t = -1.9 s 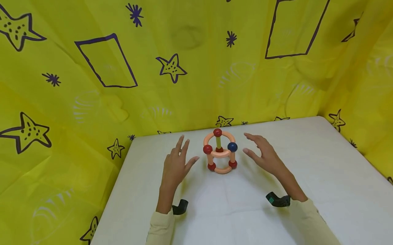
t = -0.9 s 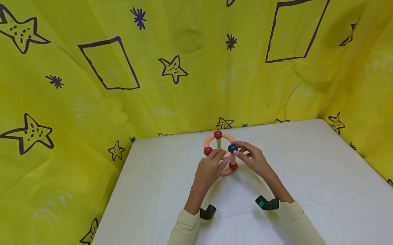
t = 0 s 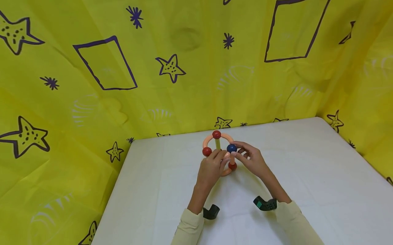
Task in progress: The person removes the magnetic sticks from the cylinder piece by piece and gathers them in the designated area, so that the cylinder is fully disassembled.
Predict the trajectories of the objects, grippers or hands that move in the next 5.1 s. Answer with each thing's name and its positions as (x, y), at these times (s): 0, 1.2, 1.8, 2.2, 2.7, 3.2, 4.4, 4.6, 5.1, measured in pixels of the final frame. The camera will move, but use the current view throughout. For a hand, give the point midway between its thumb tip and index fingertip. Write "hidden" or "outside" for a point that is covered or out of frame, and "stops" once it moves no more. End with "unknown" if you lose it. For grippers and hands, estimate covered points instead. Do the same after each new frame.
curved peach magnetic stick: (222, 156) (222, 158) (219, 159) (217, 160) (214, 161) (215, 161) (223, 163) (225, 164) (232, 165)
curved peach magnetic stick: (206, 140) (207, 140) (207, 140) (207, 140) (207, 140) (207, 139) (207, 144) (207, 146) (209, 152)
red magnetic ball: (207, 151) (209, 151) (208, 151) (208, 151) (209, 151) (209, 151) (215, 157) (217, 159) (223, 160)
left hand: (231, 157) (230, 162) (226, 165) (221, 155) (212, 151) (212, 151) (218, 158) (221, 160) (227, 162)
right hand: (235, 148) (236, 148) (236, 148) (236, 146) (236, 156) (232, 165) (234, 163) (234, 163) (232, 161)

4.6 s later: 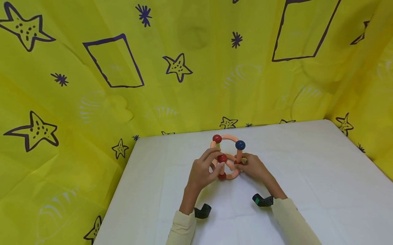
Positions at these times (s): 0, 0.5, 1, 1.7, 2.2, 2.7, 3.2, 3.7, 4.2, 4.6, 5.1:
curved peach magnetic stick: (230, 164) (237, 165) (237, 164) (237, 164) (237, 165) (242, 168) (243, 168) (243, 168) (246, 167) (248, 165) (255, 164)
left hand: (226, 160) (232, 163) stops
right hand: (238, 163) (237, 161) (235, 160) (245, 156) (239, 165) (238, 163) (237, 164) (238, 164) (241, 162) (244, 160) (253, 159)

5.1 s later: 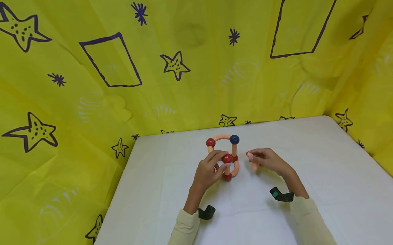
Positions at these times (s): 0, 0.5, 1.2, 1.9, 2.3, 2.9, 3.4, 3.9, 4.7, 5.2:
curved peach magnetic stick: (254, 162) (264, 161) (268, 162) (269, 161) stops
straight peach magnetic stick: hidden hidden hidden hidden hidden (227, 169) (227, 169) (227, 169) (231, 166) (234, 165)
left hand: (232, 160) (232, 160) (232, 160) (232, 161) (232, 160) (229, 160) (224, 160) (224, 160) stops
right hand: (252, 156) (264, 155) (269, 157) (270, 157) (270, 155) (248, 157) (232, 166) (230, 168) (228, 167) (233, 175)

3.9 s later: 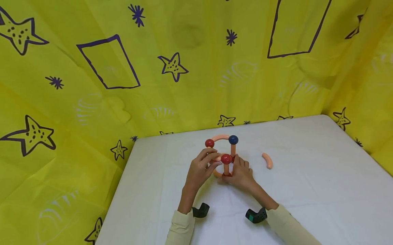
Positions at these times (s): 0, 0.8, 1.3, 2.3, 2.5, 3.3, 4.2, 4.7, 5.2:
curved peach magnetic stick: (216, 158) (219, 158) (221, 159) (222, 160) (223, 160) (223, 162) hidden hidden hidden
red magnetic ball: (226, 159) (230, 156) stops
straight peach magnetic stick: (226, 169) (230, 167) stops
left hand: (223, 160) (224, 160) (226, 162) (231, 162) (230, 162) (230, 165) (227, 167) (225, 168) (230, 168)
right hand: (230, 168) (227, 168) (232, 175) (237, 155) stops

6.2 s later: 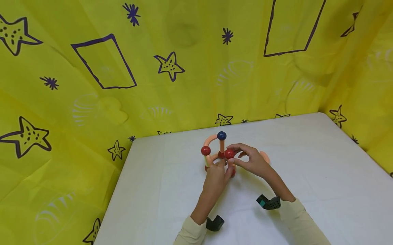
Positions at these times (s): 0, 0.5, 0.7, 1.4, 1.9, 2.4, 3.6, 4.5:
red magnetic ball: (229, 154) (229, 154) (229, 155) (229, 155) (232, 149) (236, 144) (233, 131) (230, 128)
right hand: (232, 155) (231, 156) (231, 156) (231, 157) (235, 151) (239, 145) (235, 133) (233, 129)

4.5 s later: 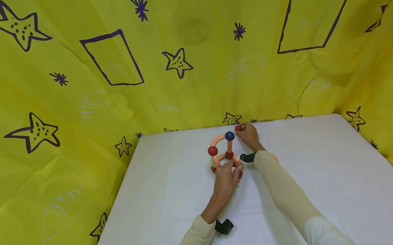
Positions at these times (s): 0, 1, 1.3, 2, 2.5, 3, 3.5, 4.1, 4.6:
straight peach magnetic stick: (238, 163) (238, 163) (237, 163) (238, 163) (238, 164) (238, 164) (239, 165) (239, 166) (246, 164)
left hand: (244, 167) (244, 167) (244, 167) (243, 169) (244, 173) stops
right hand: (242, 129) (242, 129) (243, 129) (254, 125) (245, 147) (240, 162) (241, 164) (241, 171) (244, 171)

